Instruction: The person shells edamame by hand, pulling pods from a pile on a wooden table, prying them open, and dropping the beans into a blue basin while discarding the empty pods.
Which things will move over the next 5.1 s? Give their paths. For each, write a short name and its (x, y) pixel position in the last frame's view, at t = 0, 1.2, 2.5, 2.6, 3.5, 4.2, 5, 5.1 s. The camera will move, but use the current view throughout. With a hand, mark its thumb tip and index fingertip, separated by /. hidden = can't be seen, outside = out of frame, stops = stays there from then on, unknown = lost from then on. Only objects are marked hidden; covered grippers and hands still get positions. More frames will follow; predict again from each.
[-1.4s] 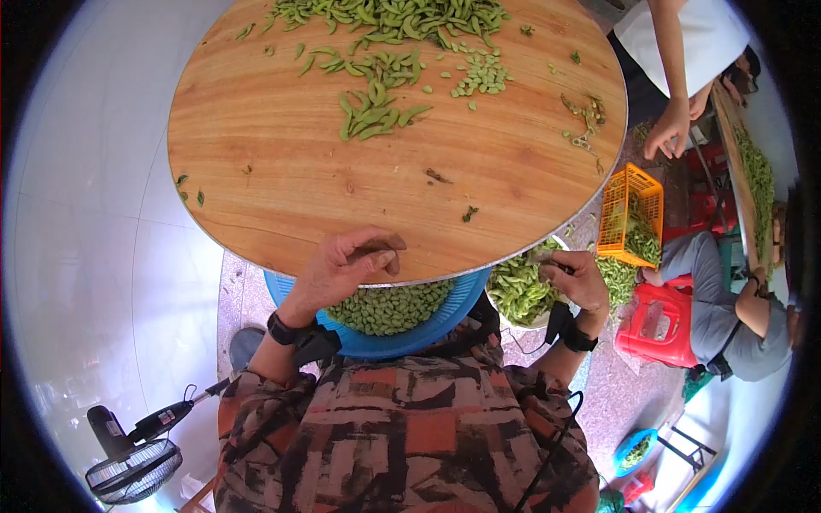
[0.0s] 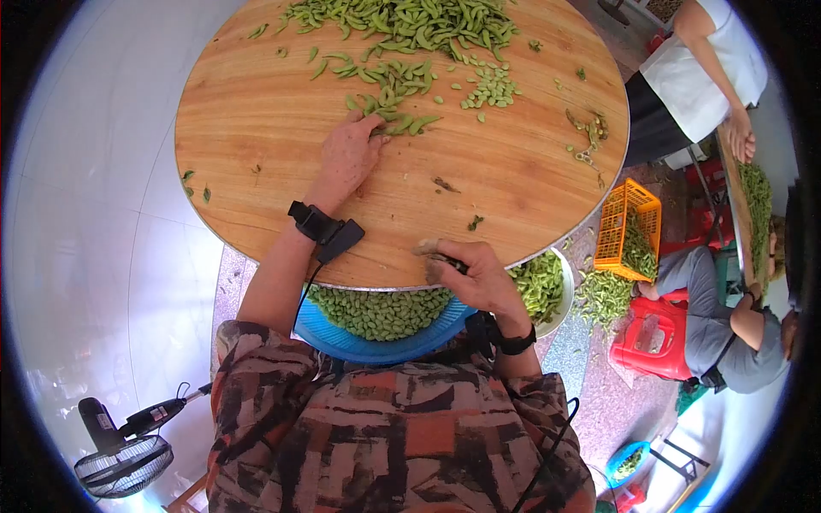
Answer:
small black-handled shelling blade: (455, 264) (468, 214) (452, 229) (453, 229) (551, 289) (445, 262) stops
green edamame pod: (376, 130) (407, 177) (426, 208) (430, 208) hidden hidden hidden hidden
green edamame pod: hidden hidden (354, 127) (354, 127) (354, 127) (347, 116) (340, 104) (340, 105)
left hand: (381, 138)/(377, 123) (400, 183)/(400, 178) (413, 218)/(424, 201) (415, 216)/(426, 195) (390, 245)/(393, 233) (379, 129)/(377, 114) (371, 126)/(368, 112) (369, 127)/(366, 115)
right hand: (433, 265)/(420, 252) (455, 211)/(444, 193) (436, 226)/(430, 211) (438, 223)/(433, 207) (543, 290)/(532, 278) (422, 264)/(406, 257) stops

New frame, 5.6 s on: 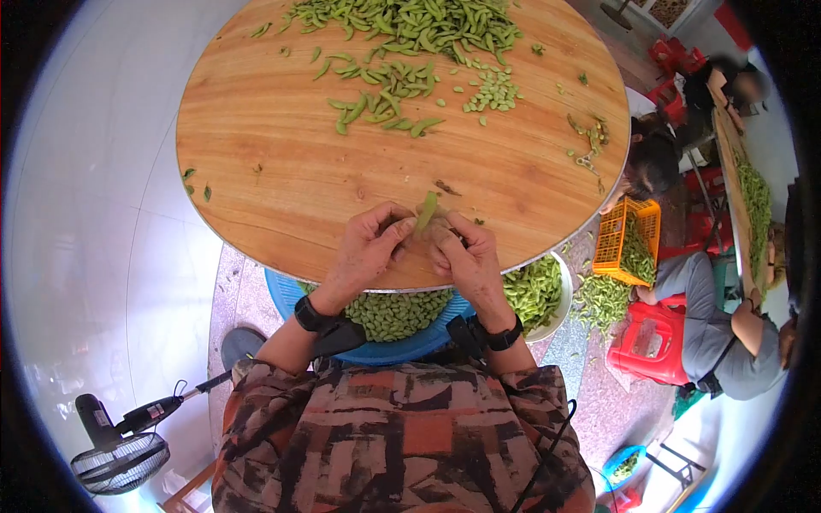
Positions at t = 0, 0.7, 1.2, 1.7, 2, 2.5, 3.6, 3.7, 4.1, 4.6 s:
small black-handled shelling blade: (458, 237) (452, 237) (461, 254) (455, 251) (453, 261) (460, 266) (422, 273) (433, 267) (519, 242) (555, 295)
green edamame pod: (426, 212) (430, 231) (433, 239) (427, 232) (425, 241) (420, 250) (393, 263) (395, 258) (476, 255) hidden
left hand: (411, 222)/(416, 224) (407, 229)/(414, 232) (413, 248)/(418, 229) (408, 253)/(425, 239) (404, 254)/(403, 220) (414, 257)/(419, 251) (384, 259)/(392, 241) (388, 257)/(397, 236) (432, 294)/(433, 276) (404, 344)/(423, 322)
right hand: (436, 228)/(424, 228) (443, 234)/(439, 242) (443, 254)/(439, 248) (443, 241)/(441, 232) (439, 254)/(438, 249) (441, 260)/(429, 240) (413, 264)/(405, 254) (421, 255)/(413, 245) (502, 237)/(489, 223) (548, 298)/(539, 284)

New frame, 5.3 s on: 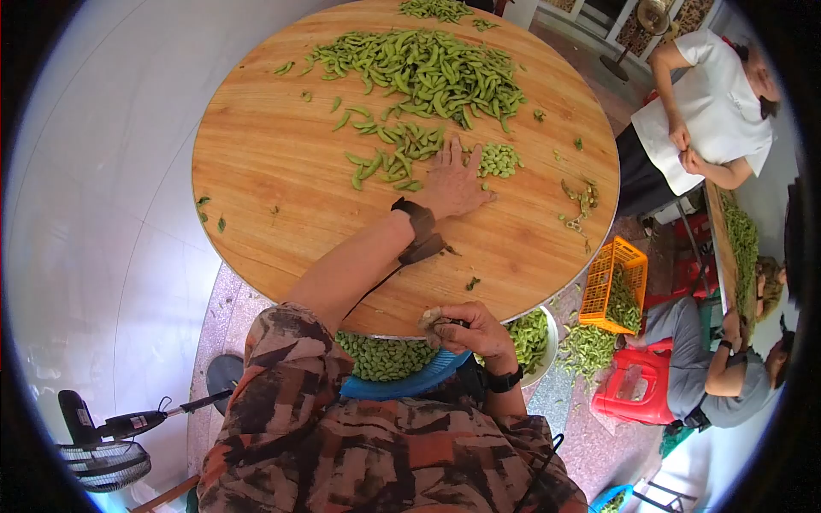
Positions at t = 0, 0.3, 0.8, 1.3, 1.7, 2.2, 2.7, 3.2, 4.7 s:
large handful of shelled beans: (498, 160) (498, 160) (498, 160) (508, 159) (496, 150) (461, 165) hidden hidden hidden
left hand: (494, 194)/(474, 143) (506, 185)/(488, 137) (491, 197)/(474, 148) (512, 183)/(522, 163) (498, 173)/(499, 161) (470, 164)/(462, 170) (390, 373)/(401, 361) (413, 276)/(417, 265) (460, 155)/(456, 146)

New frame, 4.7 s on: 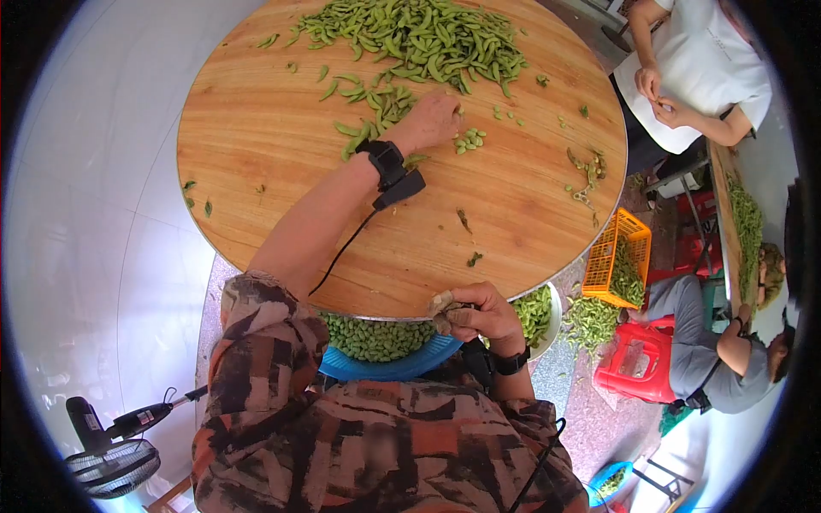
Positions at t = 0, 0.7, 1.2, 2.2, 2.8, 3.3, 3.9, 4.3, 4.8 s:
small handful of shelled beans: (470, 140) (470, 131) (451, 143) hidden hidden hidden hidden hidden hidden
left hand: (459, 120)/(453, 111) (464, 137)/(464, 131) (473, 136)/(453, 147) (376, 299)/(372, 284) (417, 149)/(428, 144) (431, 109)/(431, 105) (470, 115)/(462, 99) (475, 115)/(471, 103) (463, 109)/(460, 102)

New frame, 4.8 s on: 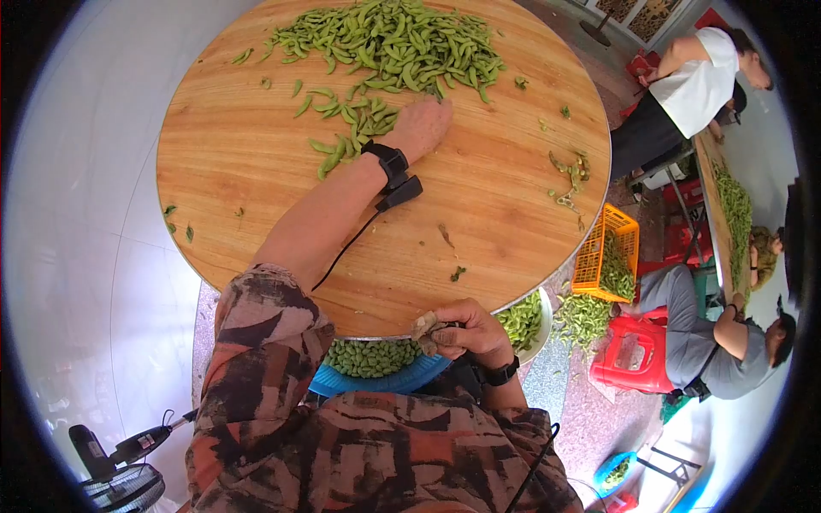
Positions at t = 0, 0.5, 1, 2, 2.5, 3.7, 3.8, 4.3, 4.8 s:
small black-handled shelling blade: (450, 324) (449, 325) (451, 326) (449, 324) (446, 325) (446, 302) (440, 278) (439, 271) (430, 282)
green edamame pod: (384, 183) (384, 183) (384, 183) (384, 183) (384, 183) (371, 237) (385, 259) (374, 249) (392, 281)
left hand: (440, 119)/(437, 111) (437, 120)/(435, 115) (433, 128)/(427, 137) (428, 141)/(434, 133) (379, 357)/(387, 349) (356, 244)/(356, 233) (371, 265)/(370, 258) (358, 259)/(357, 245) (379, 291)/(384, 282)
right hand: (435, 338)/(416, 330) (436, 337)/(415, 328) (436, 339)/(416, 332) (434, 336)/(416, 328) (435, 337)/(415, 329) (429, 305)/(411, 298) (434, 277)/(418, 266) (423, 270)/(410, 252) (413, 282)/(396, 273)

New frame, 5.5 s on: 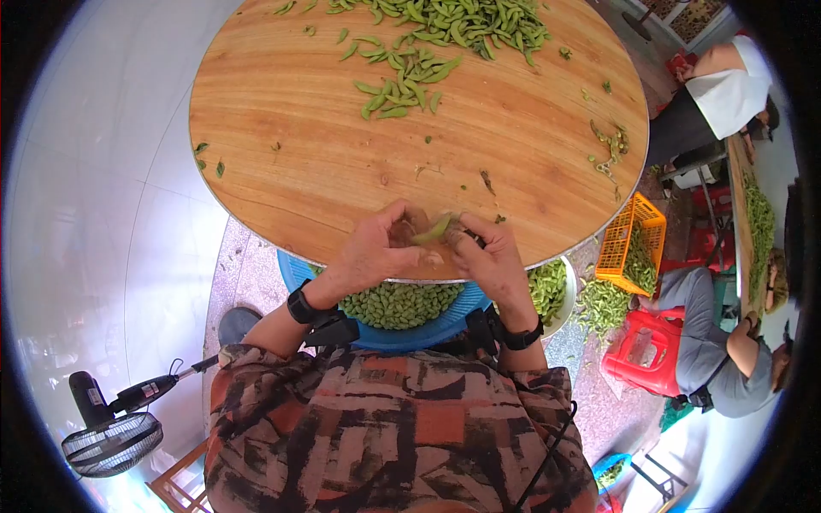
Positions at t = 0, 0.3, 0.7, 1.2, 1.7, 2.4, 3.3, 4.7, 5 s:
small black-handled shelling blade: (473, 237) (464, 246) (446, 251) (470, 235) (465, 237) (471, 244) (561, 239) (437, 259) (448, 267)
green edamame pod: (394, 113) (394, 113) (394, 113) (394, 113) (394, 113) (394, 113) (417, 133) hidden (417, 253)
left hand: (424, 243)/(430, 232) (416, 231)/(422, 216) (427, 228)/(442, 210) (428, 239)/(428, 243) (426, 247)/(427, 249) (414, 256)/(431, 252) (408, 138)/(408, 131) (412, 245)/(431, 234) (408, 260)/(434, 237)
right hand: (450, 237)/(435, 233) (445, 245)/(441, 237) (439, 232)/(437, 219) (458, 232)/(444, 237) (453, 238)/(449, 252) (452, 239)/(447, 231) (544, 233)/(532, 221) (432, 255)/(426, 236) (437, 257)/(430, 241)

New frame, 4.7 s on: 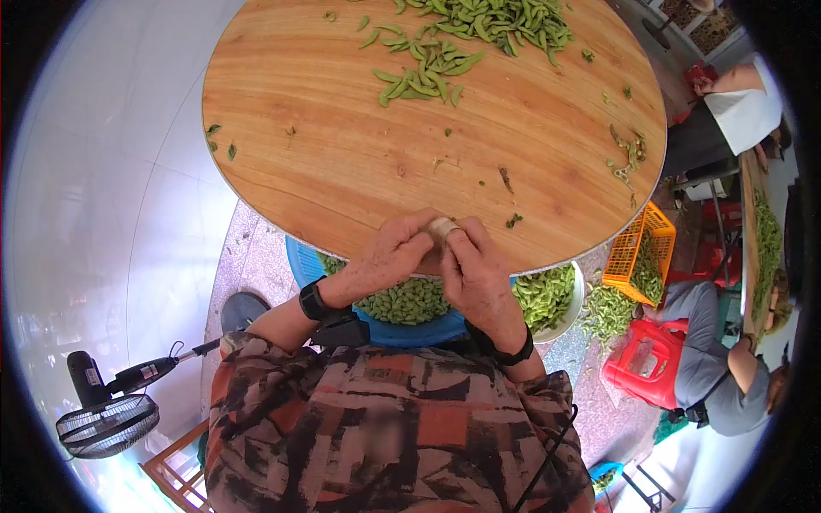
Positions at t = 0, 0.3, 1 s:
small black-handled shelling blade: (453, 255) (464, 265) (595, 296)
left hand: (427, 239)/(448, 229) (422, 254)/(451, 232) (346, 195)/(339, 133)
right hand: (448, 250)/(443, 231) (453, 253)/(447, 237) (583, 300)/(572, 279)

